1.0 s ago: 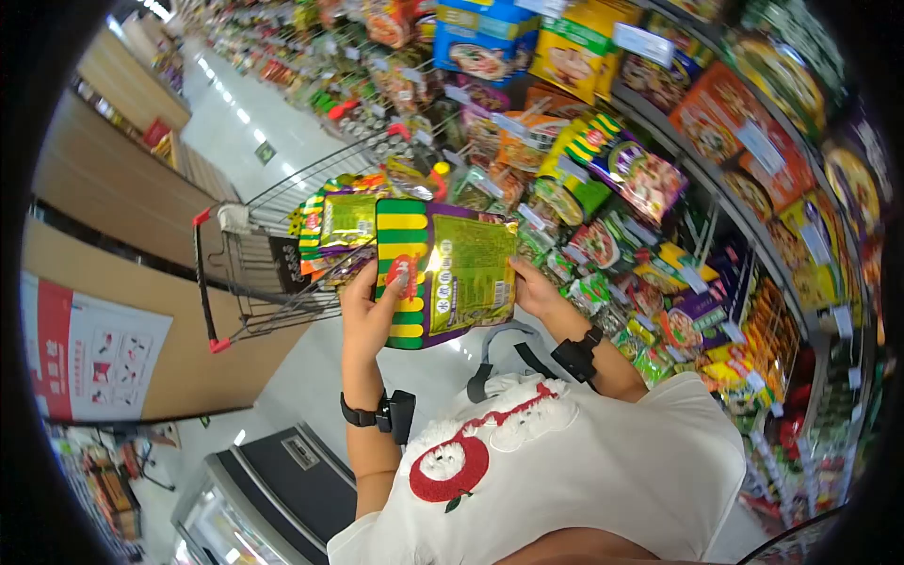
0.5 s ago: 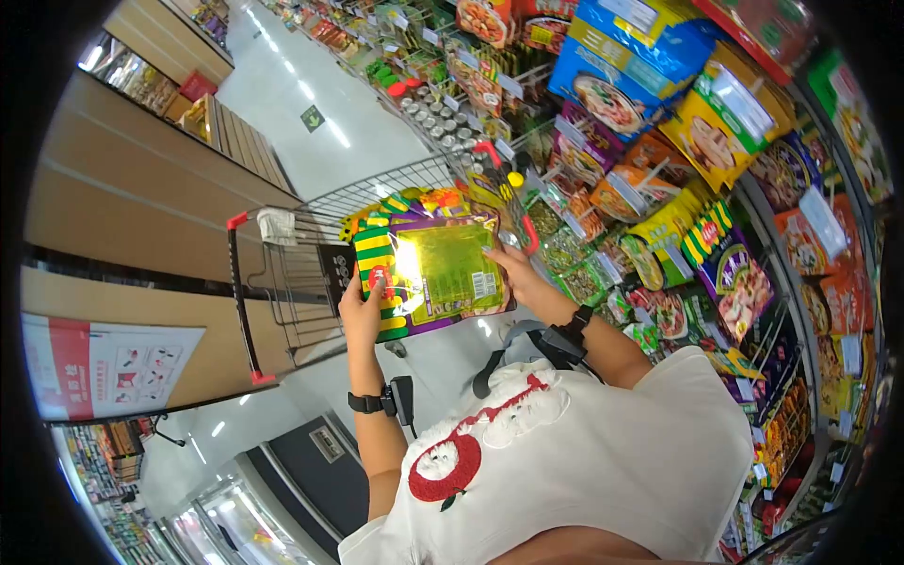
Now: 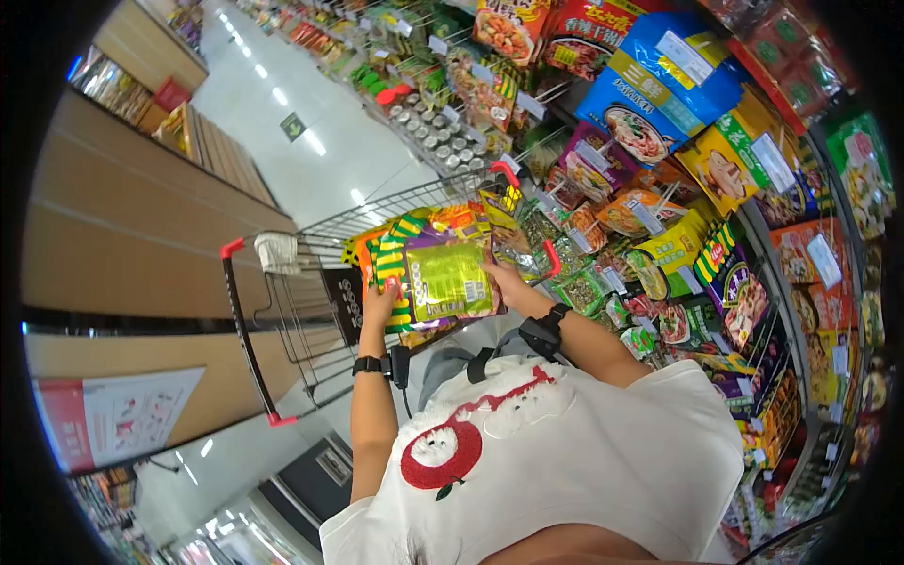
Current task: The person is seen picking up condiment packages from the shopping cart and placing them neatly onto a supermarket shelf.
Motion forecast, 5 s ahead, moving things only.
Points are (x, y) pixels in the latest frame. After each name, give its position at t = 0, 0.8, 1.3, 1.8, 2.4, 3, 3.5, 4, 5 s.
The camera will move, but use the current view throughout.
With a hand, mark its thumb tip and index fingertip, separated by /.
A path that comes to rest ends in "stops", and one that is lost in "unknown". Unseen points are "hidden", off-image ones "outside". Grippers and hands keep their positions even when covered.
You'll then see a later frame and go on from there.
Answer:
purple seasoning packet with green-yellow striped top: (438, 284) (461, 275) (444, 276) stops
purple seasoning packet with green-yellow striped top: (734, 287) (734, 287) (728, 283) (706, 277) (712, 286) (640, 245) (488, 254) (458, 227) (445, 219)
left hand: (394, 285)/(387, 286) (465, 255)/(445, 227) (697, 263)/(695, 249) (712, 254)/(698, 248) (740, 266)/(740, 257) (630, 228)/(631, 221) (426, 240)/(430, 234) (392, 226)/(412, 230) (700, 260)/(688, 255)
right hand: (482, 265)/(478, 261) (542, 261)/(555, 249) (758, 315)/(766, 315) (755, 318)/(754, 324) (758, 324)/(755, 325) (703, 273)/(702, 259) (531, 253)/(524, 246) (534, 210)/(538, 216) (736, 323)/(740, 332)

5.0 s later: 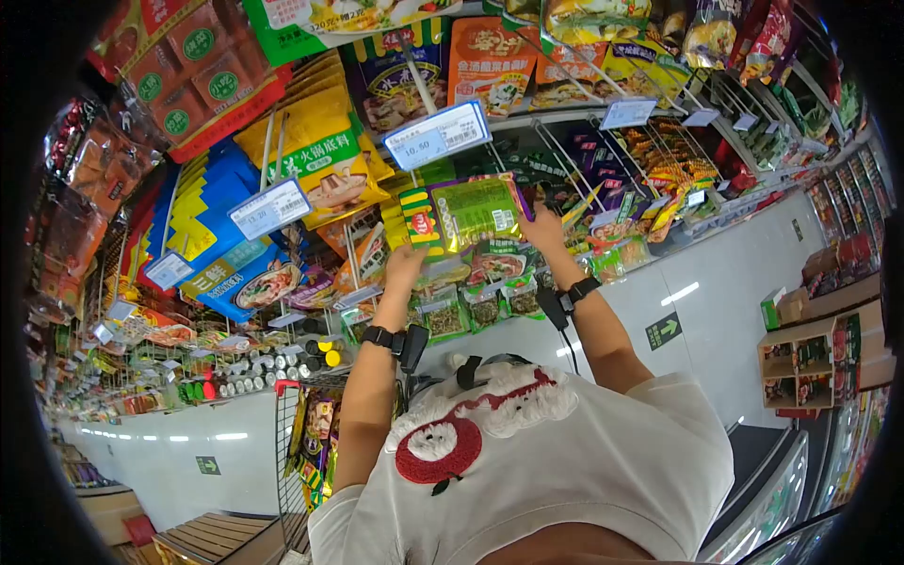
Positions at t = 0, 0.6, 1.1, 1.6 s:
green-backed seasoning packet with purple edges: (463, 213) (474, 204) (407, 248) (316, 415)
left hand: (425, 247)/(416, 254) (443, 219)/(438, 218) (381, 305)/(375, 290) (313, 466)/(309, 467)
right hand: (520, 215)/(535, 208) (523, 201)/(531, 209) (471, 221)/(471, 222) (341, 363)/(345, 357)

